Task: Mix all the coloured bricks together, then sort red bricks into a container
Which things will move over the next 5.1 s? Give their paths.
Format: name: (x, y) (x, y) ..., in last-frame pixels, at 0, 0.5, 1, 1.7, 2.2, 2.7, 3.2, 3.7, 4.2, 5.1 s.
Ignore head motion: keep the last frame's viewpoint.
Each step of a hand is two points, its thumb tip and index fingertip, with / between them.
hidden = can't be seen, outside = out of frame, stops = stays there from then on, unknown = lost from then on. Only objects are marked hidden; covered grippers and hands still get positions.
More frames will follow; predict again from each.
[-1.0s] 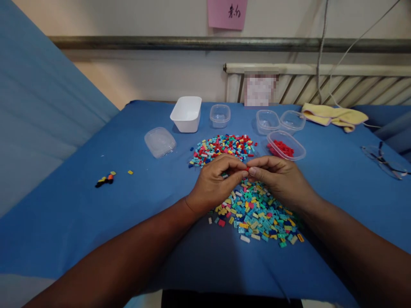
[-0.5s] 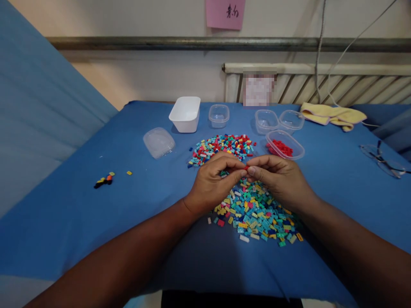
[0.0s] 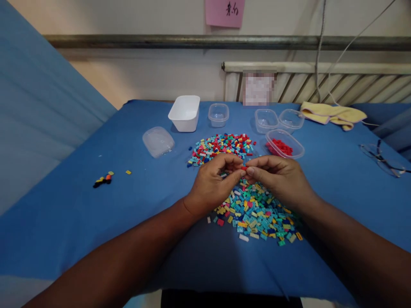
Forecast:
small stack of red bricks: (245, 169) (245, 170) (254, 162) (250, 167) (244, 172) (240, 175) (241, 175) (243, 174) (242, 170) (242, 170)
small red brick: hidden hidden hidden (219, 176) (230, 172) (236, 174) (239, 174) (242, 174) (240, 170) (241, 170)
left hand: (246, 173)/(242, 166) (245, 174)/(244, 164) (216, 175)/(220, 179) (214, 178)/(220, 179) (225, 177)/(227, 177) (237, 178)/(236, 176) (240, 179)/(238, 178) (244, 180)/(242, 177) (244, 175)/(238, 171) (241, 174)/(243, 172)
right hand: (245, 170)/(245, 170) (245, 171)/(247, 170) (253, 159)/(253, 158) (248, 166)/(248, 166) (243, 174)/(243, 170) (241, 178)/(239, 176) (242, 177)/(240, 176) stops

